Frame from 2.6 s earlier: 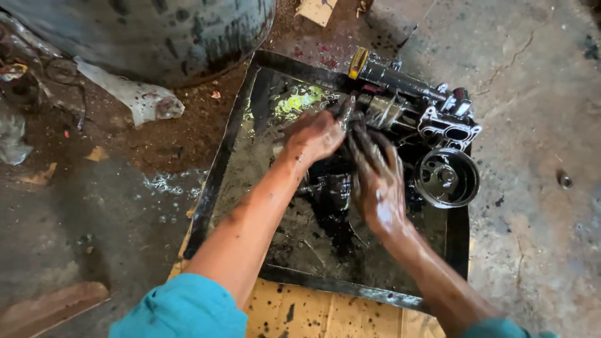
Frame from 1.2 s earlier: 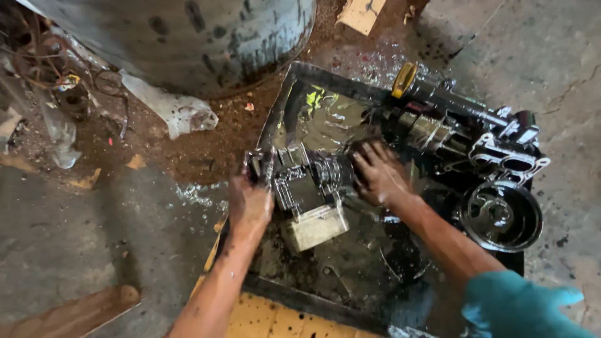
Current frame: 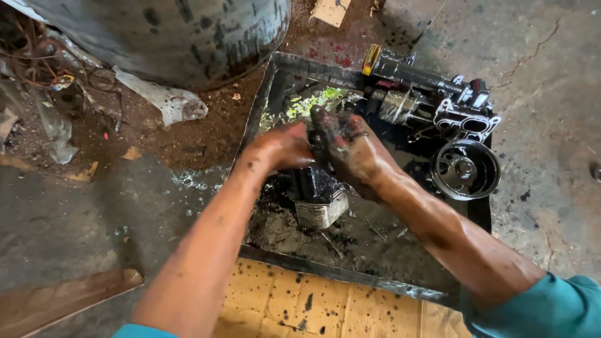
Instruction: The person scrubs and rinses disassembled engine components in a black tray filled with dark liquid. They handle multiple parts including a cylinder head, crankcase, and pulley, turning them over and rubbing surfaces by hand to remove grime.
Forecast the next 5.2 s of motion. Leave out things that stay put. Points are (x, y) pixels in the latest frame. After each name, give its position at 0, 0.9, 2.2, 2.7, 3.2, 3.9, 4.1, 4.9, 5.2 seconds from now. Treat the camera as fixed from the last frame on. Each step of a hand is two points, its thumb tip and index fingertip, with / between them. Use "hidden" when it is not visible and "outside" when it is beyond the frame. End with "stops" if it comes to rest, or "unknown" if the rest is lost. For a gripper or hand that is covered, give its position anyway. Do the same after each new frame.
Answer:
oily metal filter housing with finned cooler block: (315, 183) (307, 146) (331, 150) (335, 145) (328, 132) (337, 135) stops
left hand: (310, 150)/(303, 147) (296, 163)/(309, 126) (319, 144)/(292, 106) (344, 94)/(311, 79) (356, 80)/(311, 78) (340, 86)/(312, 82) (343, 79)/(312, 77) (338, 84)/(306, 79) (337, 77)/(305, 76)
right hand: (349, 108)/(337, 112) (330, 147)/(326, 112) (369, 150)/(361, 118) (369, 178)/(370, 154) (356, 143)/(365, 105) (367, 142)/(359, 108) (370, 133)/(361, 107) (361, 128)/(355, 110) (356, 128)/(350, 115)

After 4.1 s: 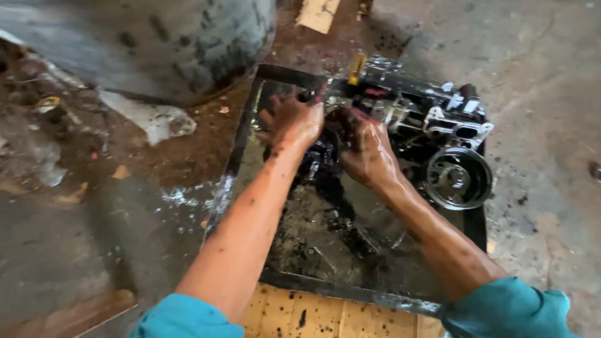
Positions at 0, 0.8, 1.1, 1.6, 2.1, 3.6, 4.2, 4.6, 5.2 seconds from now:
oily metal filter housing with finned cooler block: (319, 150) (322, 143) (318, 146) (317, 141) (320, 144) (302, 119) (301, 127) (305, 117) (305, 134)
left hand: (323, 90)/(293, 87) (318, 95)/(286, 89) (316, 89)/(284, 87) (319, 91)/(288, 85) (323, 92)/(292, 89) (279, 106)/(266, 101) (289, 93)/(278, 85) (280, 109)/(287, 75) (287, 112)/(295, 81)
right hand: (353, 145)/(342, 119) (342, 142)/(335, 123) (338, 140)/(332, 127) (344, 149)/(338, 120) (352, 145)/(356, 108) (331, 155)/(334, 126) (352, 118)/(351, 100) (321, 153)/(304, 117) (344, 122)/(332, 95)

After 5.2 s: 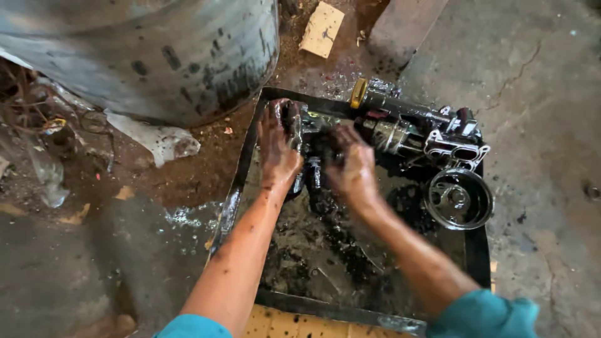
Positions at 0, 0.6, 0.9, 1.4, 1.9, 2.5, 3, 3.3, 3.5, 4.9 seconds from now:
oily metal filter housing with finned cooler block: (310, 150) (315, 146) (315, 139) (307, 135) (314, 146) (326, 155) (323, 151) (326, 147) (326, 145) (310, 168)
left hand: (293, 130)/(300, 102) (301, 123)/(278, 95) (298, 120)/(282, 102) (298, 108)/(269, 92) (290, 136)/(273, 103) (327, 150)/(306, 103) (316, 124)/(293, 100) (321, 126)/(295, 99) (319, 123)/(289, 98) (299, 147)/(268, 108)
right hand: (347, 140)/(336, 115) (375, 166)/(380, 142) (331, 182)/(341, 160) (347, 179)/(356, 155) (387, 140)/(361, 130) (282, 64)/(296, 88) (369, 108)/(369, 110) (364, 183)/(364, 164) (352, 190)/(361, 181) (290, 90)/(305, 101)

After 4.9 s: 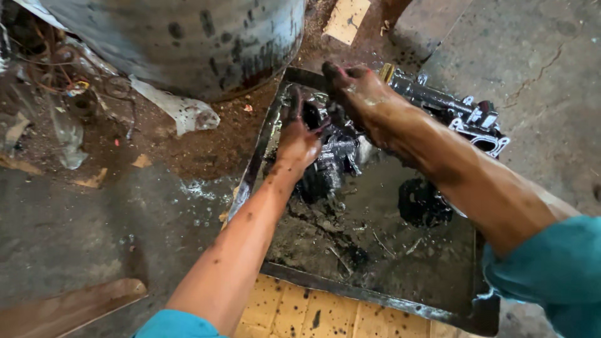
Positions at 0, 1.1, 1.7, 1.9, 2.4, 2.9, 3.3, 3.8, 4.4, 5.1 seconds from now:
oily metal filter housing with finned cooler block: (329, 155) (319, 133) (365, 134) (382, 149) (352, 144) (313, 133) (321, 130) (336, 152) (336, 148) (330, 142)
left hand: (320, 133)/(294, 92) (308, 170)/(289, 152) (344, 154)/(336, 111) (343, 173)/(348, 123) (305, 179)/(318, 137) (294, 185)/(280, 138) (289, 172)/(278, 141) (312, 178)/(319, 117) (303, 173)/(306, 121) (298, 149)/(302, 114)
right hand: (331, 71)/(338, 86) (354, 176)/(353, 151) (457, 106)/(415, 97) (402, 79)/(399, 101) (395, 97)/(398, 86) (344, 152)/(345, 121) (359, 153)/(366, 140) (370, 99)/(377, 81) (376, 147)/(380, 129) (391, 135)/(382, 129)

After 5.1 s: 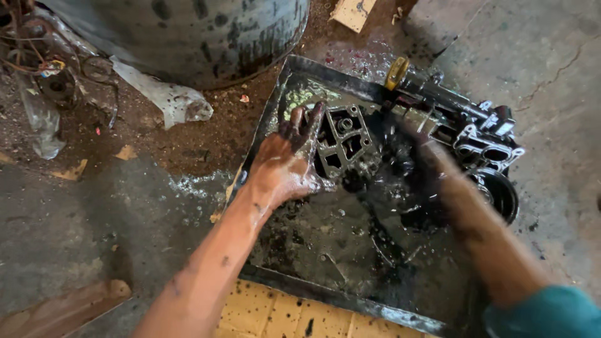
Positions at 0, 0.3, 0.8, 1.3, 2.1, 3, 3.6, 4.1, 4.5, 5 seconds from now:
oily metal filter housing with finned cooler block: (338, 143) (335, 145) (344, 139) (382, 162) (402, 149) (403, 150) (413, 161) (410, 169) (401, 188) (427, 154)
left hand: (302, 149)/(308, 110) (312, 157)/(322, 115) (319, 174)/(306, 108) (376, 205)/(376, 116) (369, 178)/(391, 109) (369, 202)/(366, 132) (388, 182)/(385, 133) (385, 207)/(383, 120) (387, 188)/(365, 133) (360, 128)/(397, 137)
right hand: (405, 137)/(393, 129) (369, 104)/(362, 112) (388, 126)/(389, 110) (393, 164)/(404, 105) (434, 81)/(407, 104) (447, 95)/(415, 101) (441, 107)/(412, 119) (431, 116)/(408, 126) (474, 101)/(415, 114) (439, 89)/(412, 96)

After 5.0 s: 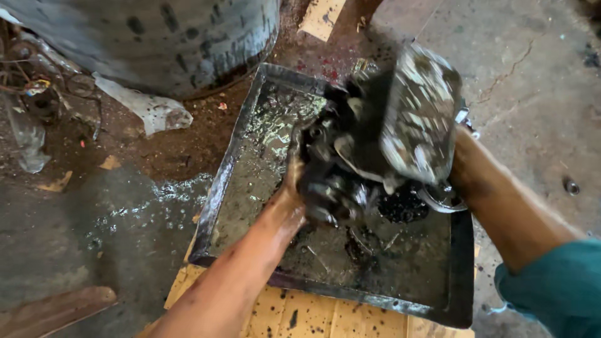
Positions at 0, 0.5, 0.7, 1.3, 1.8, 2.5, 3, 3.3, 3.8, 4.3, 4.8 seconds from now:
oily metal filter housing with finned cooler block: (376, 141) (308, 141) (303, 141) (300, 126) (324, 142) (341, 138) (359, 133) (362, 135) (369, 133) (380, 134) (368, 149)
left hand: (312, 122)/(352, 130) (255, 104)/(301, 108) (300, 149)/(269, 107) (283, 185)/(269, 117) (328, 189)/(300, 115) (330, 183)/(318, 107) (356, 181)/(351, 99) (365, 190)/(364, 115) (374, 188)/(366, 117) (378, 185)/(377, 106) (381, 193)/(367, 119)
right hand: (374, 82)/(358, 91) (358, 183)/(361, 174) (350, 179)/(344, 161) (342, 159)/(339, 152) (368, 115)/(362, 100) (363, 69)/(362, 81) (381, 118)/(376, 105) (394, 130)/(387, 102) (402, 106)/(386, 107) (402, 103)/(386, 111) (392, 105)/(372, 101)

